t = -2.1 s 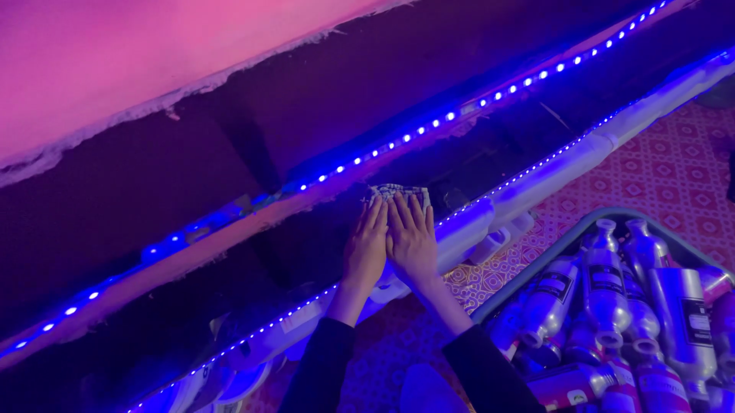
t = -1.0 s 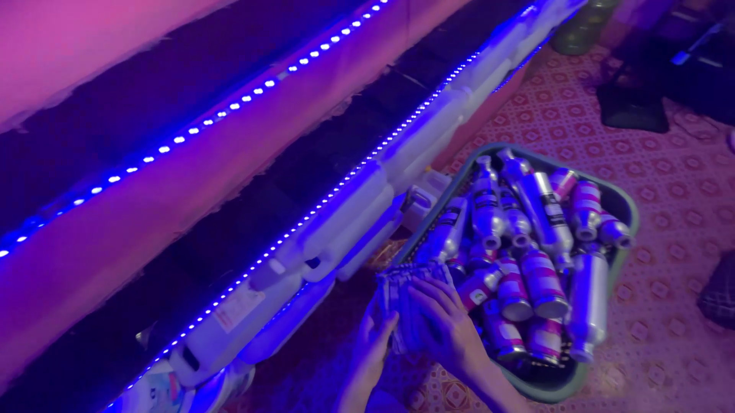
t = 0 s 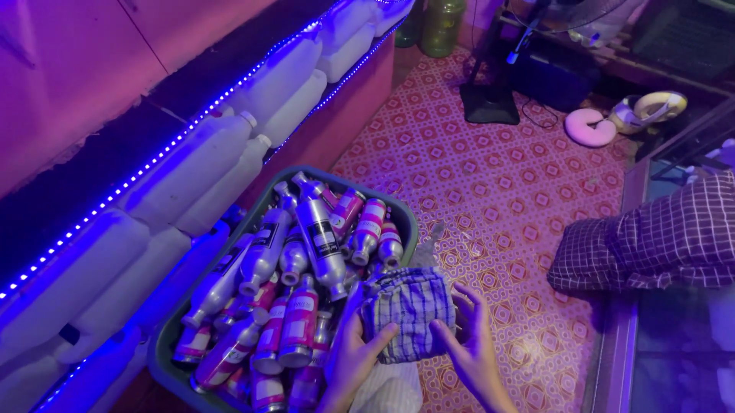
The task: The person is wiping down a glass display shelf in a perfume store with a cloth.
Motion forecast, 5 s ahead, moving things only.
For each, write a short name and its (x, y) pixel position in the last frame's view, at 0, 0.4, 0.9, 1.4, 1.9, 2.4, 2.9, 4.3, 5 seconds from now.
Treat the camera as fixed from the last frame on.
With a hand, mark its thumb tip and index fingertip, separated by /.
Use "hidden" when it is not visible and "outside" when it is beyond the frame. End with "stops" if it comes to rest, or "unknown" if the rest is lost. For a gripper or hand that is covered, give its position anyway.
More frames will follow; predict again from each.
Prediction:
checkered cloth: (408, 314) (377, 259) (363, 212) (303, 135) (227, 109) (194, 126) (175, 152) (175, 151) (243, 96)
left hand: (395, 323)/(375, 289) (368, 270)/(356, 257) (361, 218)/(353, 214) (306, 149)/(280, 150) (241, 147)/(215, 119) (191, 154)/(173, 140) (195, 175)/(169, 175) (191, 170)/(163, 166) (258, 114)/(235, 109)
right hand: (435, 322)/(455, 287) (396, 268)/(396, 240) (380, 229)/(356, 195) (327, 139)/(295, 107) (247, 153)/(214, 124) (190, 147)/(166, 129) (193, 177)/(157, 168) (189, 172)/(157, 167) (258, 108)/(227, 98)

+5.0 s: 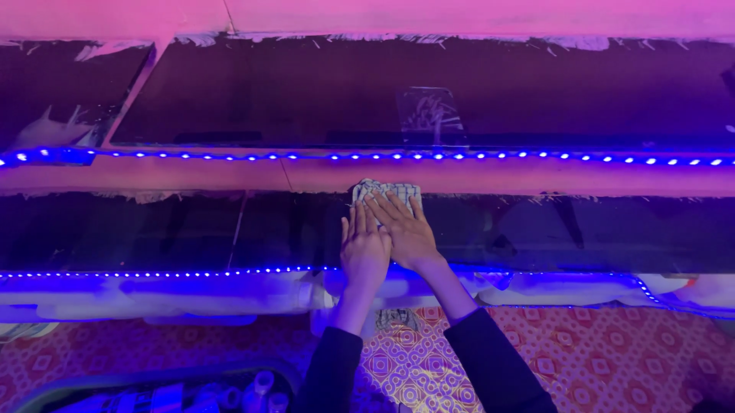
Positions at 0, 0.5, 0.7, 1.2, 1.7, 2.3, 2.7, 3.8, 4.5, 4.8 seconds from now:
checkered cloth: (386, 204) (416, 223) (379, 234) (270, 226) (302, 203) (433, 199) (460, 204) (452, 239) (474, 238) (415, 232)
left hand: (383, 231)/(368, 208) (401, 252)/(392, 227) (365, 269)/(355, 241) (256, 258)/(245, 235) (301, 231)/(284, 210) (430, 227)/(414, 203) (447, 236)/(436, 208) (448, 285)/(434, 249) (453, 283)/(445, 250) (395, 265)/(384, 236)
right hand: (383, 230)/(366, 198) (401, 255)/(390, 217) (364, 269)/(351, 230) (251, 256)/(241, 230) (297, 230)/(281, 206) (433, 226)/(413, 196) (451, 235)/(438, 199) (443, 279)/(433, 244) (450, 275)/(446, 235) (394, 261)/(384, 227)

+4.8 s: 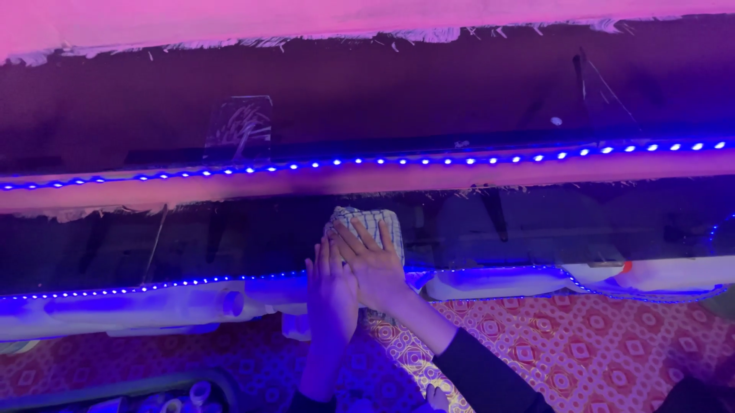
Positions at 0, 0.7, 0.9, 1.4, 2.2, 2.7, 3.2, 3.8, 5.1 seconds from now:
checkered cloth: (365, 236) (438, 204) (449, 210) (387, 226) (519, 204) (483, 223) (405, 229) (499, 241) (505, 208)
left hand: (346, 271)/(334, 242) (430, 223)/(420, 200) (436, 234)/(427, 210) (375, 254)/(362, 224) (507, 226)/(500, 199) (466, 249)/(460, 221) (389, 262)/(381, 231) (492, 274)/(479, 244) (500, 222)/(484, 200)
right hand: (343, 267)/(332, 233) (431, 224)/(417, 197) (440, 238)/(425, 205) (370, 253)/(359, 221) (513, 226)/(498, 194) (469, 249)/(456, 210) (388, 256)/(376, 227) (481, 272)/(473, 240) (494, 223)/(478, 205)

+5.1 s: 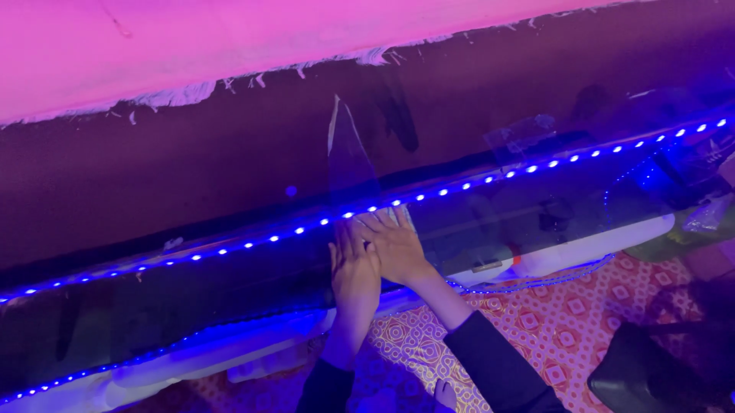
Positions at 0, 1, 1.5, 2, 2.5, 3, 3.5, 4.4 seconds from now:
checkered cloth: (377, 227) (466, 237) (362, 257) (398, 256) (530, 260) (475, 234) (443, 227) (528, 197)
left hand: (371, 244)/(353, 223) (451, 263)/(442, 235) (343, 298)/(333, 264) (391, 297)/(375, 267) (526, 300)/(515, 264) (471, 280)/(459, 239) (415, 258)/(415, 225) (509, 214)/(508, 184)
right hand: (368, 246)/(352, 227) (454, 263)/(437, 224) (337, 287)/(325, 256) (385, 289)/(370, 260) (515, 290)/(511, 263) (461, 261)/(452, 235) (418, 251)/(410, 225) (514, 206)/(506, 191)

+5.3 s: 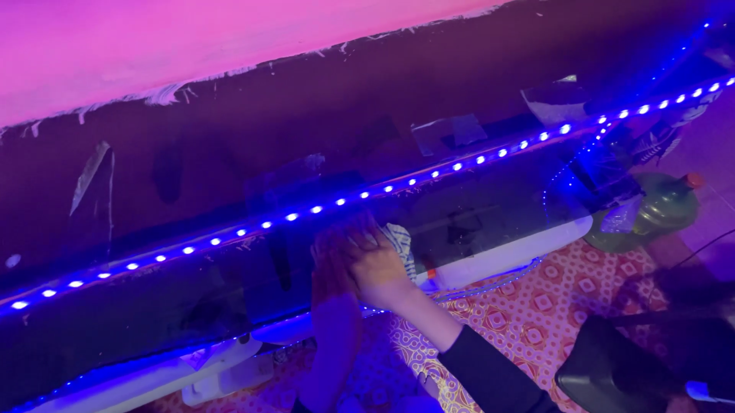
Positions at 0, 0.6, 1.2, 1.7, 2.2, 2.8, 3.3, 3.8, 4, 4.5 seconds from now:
checkered cloth: (365, 247) (468, 201) (531, 196) (576, 192) (493, 203) (374, 227) (340, 260) (446, 211) (468, 213) (429, 244)
left hand: (344, 284)/(332, 250) (449, 222)/(442, 196) (529, 218)/(528, 217) (547, 204)/(548, 187) (463, 217)/(465, 188) (343, 244)/(345, 224) (314, 280)/(304, 251) (429, 234)/(424, 207) (449, 234)/(445, 205) (400, 269)/(399, 238)
right hand: (340, 271)/(327, 246) (447, 215)/(445, 207) (533, 206)/(545, 211) (548, 195)/(549, 196) (471, 209)/(464, 190) (344, 233)/(345, 218) (316, 274)/(311, 260) (432, 226)/(419, 208) (451, 225)/(440, 204) (407, 258)/(395, 235)

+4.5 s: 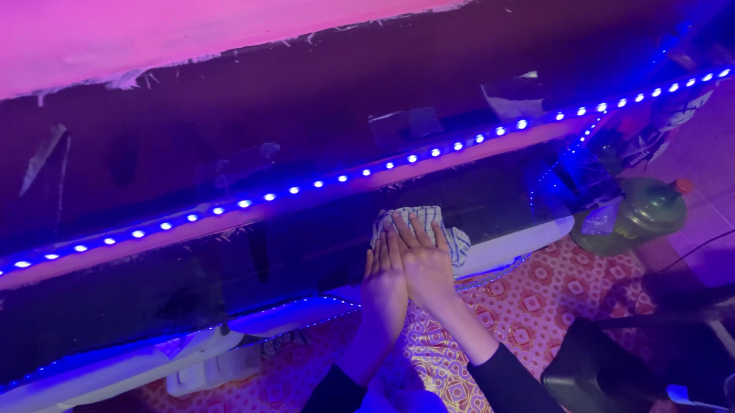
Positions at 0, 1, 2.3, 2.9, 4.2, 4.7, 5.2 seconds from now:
checkered cloth: (419, 239) (382, 236) (400, 229) (454, 197) (442, 230) (455, 209) (543, 174)
left hand: (390, 263)/(390, 232) (363, 267)/(350, 239) (370, 260)/(365, 226) (425, 206)/(426, 207) (418, 259)/(410, 222) (426, 228)/(419, 206) (521, 186)/(519, 163)
right hand: (397, 252)/(386, 229) (361, 251)/(343, 234) (375, 247)/(358, 215) (428, 211)/(439, 211) (426, 248)/(409, 224) (431, 206)/(428, 203) (521, 182)/(517, 173)

